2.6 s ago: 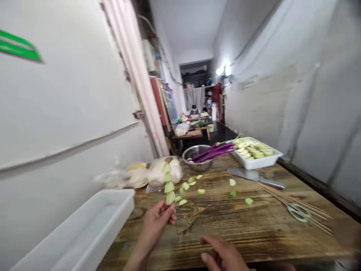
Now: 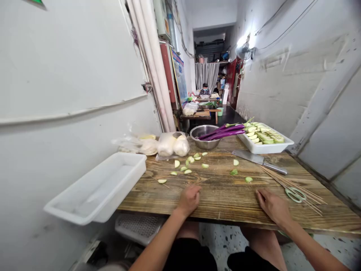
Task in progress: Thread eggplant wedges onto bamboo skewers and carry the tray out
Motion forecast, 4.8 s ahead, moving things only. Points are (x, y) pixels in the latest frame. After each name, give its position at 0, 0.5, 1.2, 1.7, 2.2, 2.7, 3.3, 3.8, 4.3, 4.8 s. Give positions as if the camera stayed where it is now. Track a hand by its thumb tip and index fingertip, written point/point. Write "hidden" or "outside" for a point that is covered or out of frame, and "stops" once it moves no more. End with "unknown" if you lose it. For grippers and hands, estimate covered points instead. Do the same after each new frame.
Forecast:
bamboo skewer: hidden hidden (278, 177) (231, 153) (224, 160) (225, 162) (223, 165) (219, 178) (221, 177) (209, 189)
pale green eggplant wedge: (197, 158) (197, 158) (197, 158) (197, 158) (197, 158) (199, 160) (200, 154) (201, 154) (195, 152) (172, 151)
left hand: (196, 192)/(203, 189) (174, 192)/(177, 187) (174, 193)/(178, 188) (197, 162)/(199, 160) (198, 160)/(198, 160) (199, 163)/(199, 161) (198, 153)/(202, 154) (198, 153)/(199, 155) (192, 153)/(194, 151) (171, 150)/(172, 149)
right hand: (257, 192)/(259, 195) (275, 185)/(276, 188) (285, 176)/(284, 178) (235, 158)/(232, 155) (226, 162)/(224, 161) (226, 163)/(224, 163) (224, 167)/(221, 165) (216, 172)/(212, 173) (216, 170)/(213, 172) (213, 191)/(211, 194)

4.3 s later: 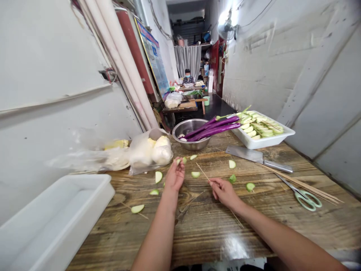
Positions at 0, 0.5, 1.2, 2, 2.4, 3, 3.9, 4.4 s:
bamboo skewer: (217, 191) (204, 215) (218, 196) (218, 200) (218, 200) (219, 201) (218, 207) (217, 207)
pale green eggplant wedge: (179, 161) (146, 165) (191, 166) (193, 171) (193, 170) (194, 170) (196, 172) (198, 173)
left hand: (177, 162)/(178, 159) (145, 164)/(145, 162) (188, 165)/(189, 163) (192, 168)/(194, 166) (193, 168)/(194, 166) (194, 168)/(195, 166) (196, 170)/(198, 168) (198, 171)/(200, 169)
right hand: (209, 182)/(206, 184) (209, 217)/(206, 221) (209, 185)/(205, 185) (207, 187)/(202, 188) (207, 188)/(202, 188) (207, 188)/(203, 189) stops

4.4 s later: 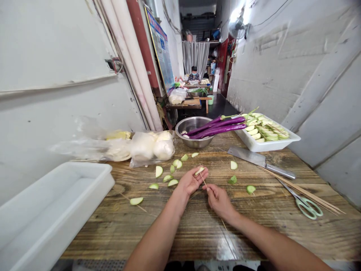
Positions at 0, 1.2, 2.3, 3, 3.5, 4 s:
bamboo skewer: (216, 206) (215, 207) (215, 196) (221, 179) stops
pale green eggplant wedge: (199, 171) (202, 173) (209, 174) (218, 167) stops
pale green eggplant wedge: (199, 172) (199, 172) (199, 172) (199, 172) (198, 172) (209, 175)
left hand: (199, 169)/(201, 167) (203, 170)/(204, 169) (208, 172)/(210, 170) (198, 169)/(200, 163) (196, 174)/(199, 165) (207, 178)/(205, 168)
right hand: (207, 188)/(201, 189) (207, 186)/(202, 189) (209, 181)/(207, 189) (218, 172)/(214, 176) stops

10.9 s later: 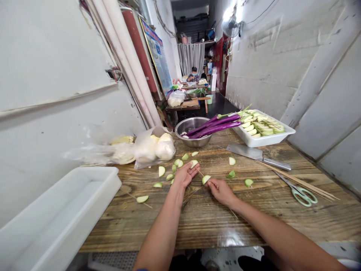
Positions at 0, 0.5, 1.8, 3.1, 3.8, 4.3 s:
bamboo skewer: (215, 190) (213, 189) (214, 189) (216, 178) (216, 180) (212, 185)
pale green eggplant wedge: (206, 179) (205, 178) (206, 177) (211, 167) (209, 169) (205, 177)
pale green eggplant wedge: (193, 163) (193, 163) (198, 166) (209, 162) (206, 164) (201, 172)
pale green eggplant wedge: (173, 181) (173, 181) (173, 181) (175, 180) (188, 159) (188, 158)
left hand: (192, 163)/(193, 162) (190, 161)/(191, 161) (196, 164)/(199, 165) (176, 185)/(177, 177) (192, 163)/(190, 162) (185, 155)/(188, 159)
right hand: (209, 183)/(206, 189) (208, 183)/(206, 189) (209, 183)/(206, 188) (213, 173)/(210, 177) (212, 175)/(208, 179) (208, 182)/(206, 187)

